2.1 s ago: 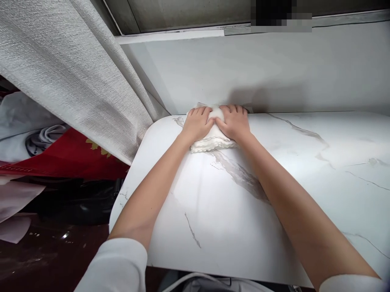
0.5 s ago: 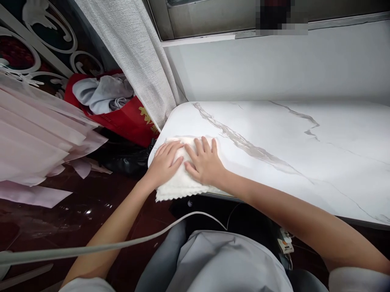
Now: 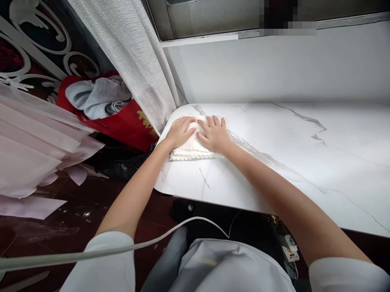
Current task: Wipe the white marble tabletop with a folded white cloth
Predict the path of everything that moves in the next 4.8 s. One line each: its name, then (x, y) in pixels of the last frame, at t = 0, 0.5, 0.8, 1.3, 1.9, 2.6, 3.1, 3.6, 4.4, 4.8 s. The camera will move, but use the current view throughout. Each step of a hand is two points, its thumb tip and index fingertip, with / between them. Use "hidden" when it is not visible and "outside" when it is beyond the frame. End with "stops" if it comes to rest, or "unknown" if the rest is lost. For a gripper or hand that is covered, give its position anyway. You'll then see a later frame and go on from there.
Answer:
folded white cloth: (195, 140) (203, 124) (203, 119) (202, 116) (194, 116) (184, 139) (178, 170) (180, 185) (187, 147) (195, 131)
left hand: (194, 128)/(196, 122) (201, 114)/(203, 109) (201, 109)/(204, 104) (201, 104)/(204, 100) (193, 106)/(196, 102) (184, 130)/(187, 123) (174, 159)/(176, 148) (174, 170)/(177, 157) (186, 133)/(187, 126) (195, 118)/(196, 113)
right hand: (198, 133)/(198, 122) (205, 116)/(205, 108) (206, 110)/(206, 104) (206, 105)/(206, 100) (197, 108)/(200, 101) (187, 134)/(190, 122) (178, 165)/(180, 147) (175, 180)/(179, 158) (190, 138)/(189, 126) (199, 122)/(199, 113)

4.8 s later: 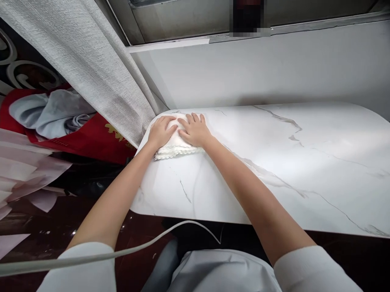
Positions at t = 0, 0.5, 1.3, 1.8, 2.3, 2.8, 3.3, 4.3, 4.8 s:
folded white cloth: (177, 139) (186, 123) (191, 125) (195, 154) (210, 197) (224, 185) (220, 137) (230, 120) (231, 119)
left hand: (175, 125)/(176, 120) (184, 111)/(185, 107) (189, 113)/(191, 106) (193, 140)/(195, 130) (205, 180)/(205, 162) (220, 169)/(221, 153) (219, 124)/(221, 116) (227, 106)/(229, 101) (229, 106)/(230, 101)
right hand: (179, 130)/(179, 120) (188, 115)/(187, 107) (194, 117)/(194, 109) (198, 148)/(199, 133) (212, 189)/(208, 166) (224, 177)/(220, 156) (223, 129)/(221, 118) (232, 110)/(230, 101) (234, 110)/(233, 101)

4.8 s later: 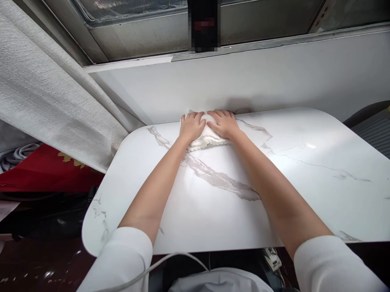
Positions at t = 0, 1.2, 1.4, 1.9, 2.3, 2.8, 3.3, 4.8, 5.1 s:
folded white cloth: (207, 131) (260, 231) (261, 228) (239, 160) (236, 138) (242, 132) (244, 129) (305, 220) (313, 216)
left hand: (203, 119)/(204, 114) (256, 210)/(249, 183) (259, 207)/(252, 180) (237, 146)/(238, 135) (233, 125)/(233, 118) (241, 117)/(240, 112) (242, 115)/(241, 110) (310, 207)/(293, 177) (316, 201)/(301, 173)
right hand: (208, 122)/(208, 113) (262, 220)/(253, 186) (264, 216)/(255, 183) (239, 149)/(237, 135) (237, 125)/(236, 117) (245, 118)/(243, 111) (246, 115)/(245, 109) (311, 206)/(302, 176) (318, 198)/(308, 172)

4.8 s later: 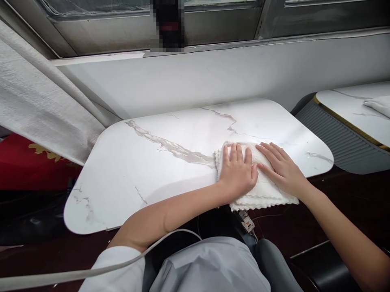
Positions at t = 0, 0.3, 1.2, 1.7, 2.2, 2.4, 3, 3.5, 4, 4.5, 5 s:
folded white cloth: (256, 176) (261, 173) (241, 126) (240, 116) (245, 115) (251, 116) (269, 145) (291, 172) (301, 167) (284, 145) (265, 123)
left hand: (257, 165)/(248, 148) (261, 161)/(254, 145) (240, 115)/(236, 109) (238, 104)/(236, 101) (242, 103)/(239, 100) (248, 105)/(244, 101) (269, 134)/(261, 123) (293, 161)/(282, 144) (303, 154)/(292, 140) (284, 132)/(276, 123) (263, 111)/(258, 106)
right hand: (258, 164)/(254, 147) (262, 159)/(259, 143) (242, 114)/(239, 107) (240, 104)/(239, 98) (246, 102)/(243, 98) (252, 104)/(248, 100) (272, 133)/(267, 122) (296, 160)/(289, 144) (307, 153)/(300, 141) (286, 130)/(281, 123) (266, 110)/(262, 104)

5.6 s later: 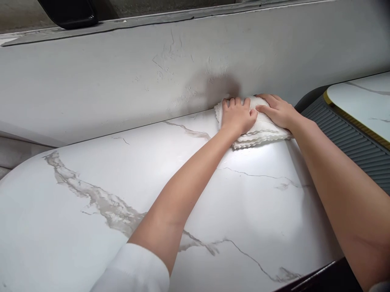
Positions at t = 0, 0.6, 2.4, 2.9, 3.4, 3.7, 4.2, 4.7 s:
folded white cloth: (256, 123) (279, 139) (295, 174) (273, 144) (247, 123) (245, 123) (250, 140) (276, 198)
left hand: (251, 108)/(248, 103) (277, 127)/(268, 115) (293, 158)/(280, 141) (270, 129)/(262, 119) (243, 108)/(239, 103) (241, 108)/(237, 102) (248, 128)/(240, 115) (279, 186)/(261, 160)
right hand: (256, 106)/(254, 98) (282, 122)/(278, 112) (292, 145)/(290, 131) (271, 120)/(270, 111) (246, 103)/(258, 94) (245, 102)/(254, 99) (252, 122)/(247, 106) (279, 176)/(263, 154)

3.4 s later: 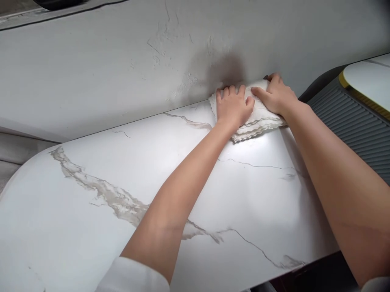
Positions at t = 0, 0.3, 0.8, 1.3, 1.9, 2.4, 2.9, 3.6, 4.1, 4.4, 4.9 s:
folded white cloth: (252, 112) (250, 112) (255, 130) (282, 189) (263, 225) (234, 179) (218, 137) (209, 124) (195, 129) (196, 138) (207, 179)
left hand: (248, 96)/(244, 90) (246, 96)/(241, 89) (253, 117)/(244, 104) (286, 177)/(267, 150) (265, 215)/(249, 181) (230, 163)/(226, 144) (212, 123)/(213, 113) (200, 106)/(203, 101) (183, 113)/(185, 107) (186, 125)/(186, 115) (198, 168)/(195, 150)
right hand: (251, 90)/(265, 79) (251, 89)/(260, 85) (258, 111)/(252, 93) (286, 166)/(269, 145) (266, 203)/(252, 171) (237, 159)/(229, 139) (220, 120)/(218, 108) (209, 105)/(206, 95) (192, 111)/(190, 101) (195, 122)/(191, 110) (206, 162)/(202, 142)

